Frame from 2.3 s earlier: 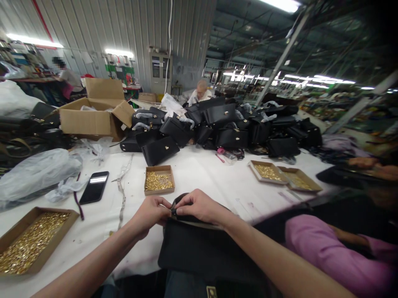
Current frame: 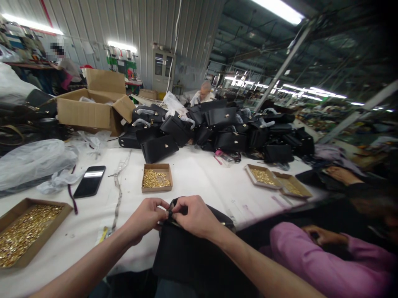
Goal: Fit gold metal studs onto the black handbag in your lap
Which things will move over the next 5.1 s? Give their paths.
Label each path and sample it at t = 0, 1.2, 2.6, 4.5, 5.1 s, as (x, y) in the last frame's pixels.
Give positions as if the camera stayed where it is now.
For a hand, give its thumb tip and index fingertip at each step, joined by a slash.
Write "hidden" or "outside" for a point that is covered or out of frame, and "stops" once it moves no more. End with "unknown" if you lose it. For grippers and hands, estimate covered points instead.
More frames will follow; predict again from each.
black handbag: (197, 257) (197, 263) (194, 251) (209, 215) (197, 251)
left hand: (168, 217)/(172, 212) (170, 223)/(173, 209) (169, 215)/(176, 205) unknown

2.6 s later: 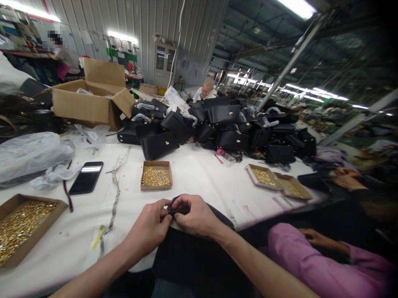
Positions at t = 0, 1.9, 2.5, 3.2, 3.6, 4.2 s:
black handbag: (195, 255) (212, 217) (197, 255) (195, 249) (193, 248) (196, 250)

